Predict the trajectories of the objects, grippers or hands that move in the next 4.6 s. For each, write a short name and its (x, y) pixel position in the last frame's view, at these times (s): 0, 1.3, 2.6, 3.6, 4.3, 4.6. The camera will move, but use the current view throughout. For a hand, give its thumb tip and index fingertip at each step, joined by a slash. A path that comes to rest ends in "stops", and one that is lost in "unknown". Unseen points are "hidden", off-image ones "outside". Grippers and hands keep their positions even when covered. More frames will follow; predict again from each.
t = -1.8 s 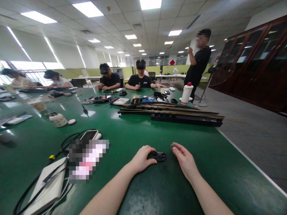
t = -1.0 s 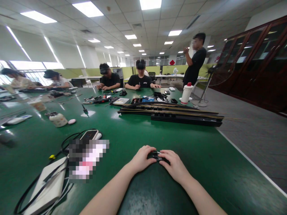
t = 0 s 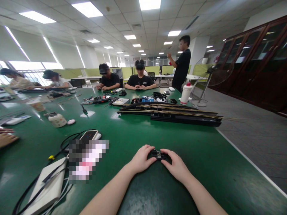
small gray scroll wheel: (159, 155) (159, 155) (160, 155) (170, 146) stops
right hand: (163, 160)/(160, 151) (162, 160)/(160, 152) (163, 158)/(161, 154) (171, 147)/(171, 143) (174, 145)/(173, 142) (174, 146)/(173, 142)

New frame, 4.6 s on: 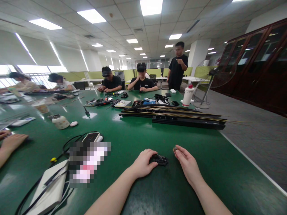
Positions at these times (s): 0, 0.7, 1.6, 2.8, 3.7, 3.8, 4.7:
small gray scroll wheel: (174, 149) (163, 157) (162, 160) (161, 160) (161, 158) (161, 159) (169, 152)
right hand: (176, 150)/(175, 146) (165, 159)/(164, 155) (166, 163)/(163, 153) (163, 166)/(161, 159) (163, 165)/(160, 161) (163, 165)/(161, 161) (169, 155)/(169, 152)

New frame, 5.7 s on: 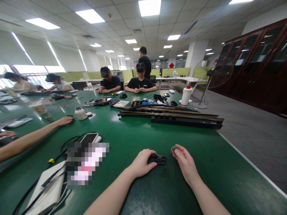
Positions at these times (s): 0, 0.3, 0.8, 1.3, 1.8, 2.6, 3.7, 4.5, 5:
small gray scroll wheel: (174, 148) (174, 148) (174, 147) (173, 148) (166, 152) (159, 158) stops
right hand: (175, 149)/(175, 145) (176, 149)/(176, 146) (176, 149)/(176, 146) (175, 149)/(174, 146) (166, 155)/(165, 151) (161, 164)/(157, 159) (166, 157)/(162, 153) stops

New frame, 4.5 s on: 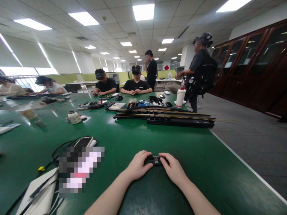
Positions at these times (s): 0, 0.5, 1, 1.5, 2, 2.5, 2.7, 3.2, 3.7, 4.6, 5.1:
small gray scroll wheel: (156, 159) (156, 159) (156, 159) (156, 159) (156, 159) (156, 159) (156, 159) (156, 159) (156, 159) (158, 158) (163, 151)
right hand: (161, 158)/(158, 156) (162, 158)/(158, 156) (161, 157)/(158, 156) (162, 157)/(158, 156) (162, 157)/(158, 156) (162, 157)/(158, 156) (162, 157)/(158, 156) (161, 157)/(158, 156) (158, 166)/(155, 161) (161, 159)/(160, 155) (164, 154)/(164, 151)

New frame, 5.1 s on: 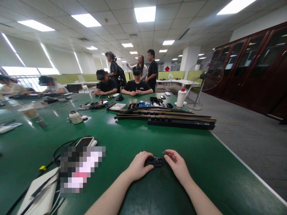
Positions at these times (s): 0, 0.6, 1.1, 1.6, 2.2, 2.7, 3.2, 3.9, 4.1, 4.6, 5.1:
small gray scroll wheel: (164, 152) (168, 150) (170, 150) (169, 150) (160, 157) (156, 159) stops
right hand: (165, 155)/(165, 152) (169, 152)/(169, 149) (171, 151)/(171, 148) (171, 151)/(170, 148) (162, 160)/(160, 156) (158, 166)/(154, 161) (158, 166)/(155, 162) (157, 167)/(155, 163) (158, 167)/(155, 161) (160, 161)/(157, 158) (160, 161)/(157, 159)

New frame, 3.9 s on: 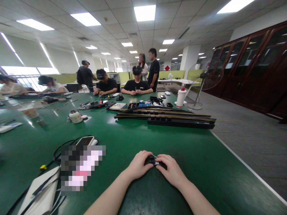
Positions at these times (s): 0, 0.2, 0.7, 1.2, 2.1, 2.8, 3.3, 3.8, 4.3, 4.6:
small gray scroll wheel: (156, 159) (156, 159) (156, 159) (157, 160) (157, 160) (156, 159) (156, 159) (157, 159) (159, 157) (161, 154)
right hand: (157, 166)/(154, 162) (158, 166)/(155, 160) (160, 160)/(157, 157) (160, 160)/(157, 158) (162, 158)/(157, 158) (158, 164)/(155, 159) (158, 165)/(156, 161) (158, 164)/(156, 161) (161, 159)/(159, 157) (162, 156)/(162, 154)

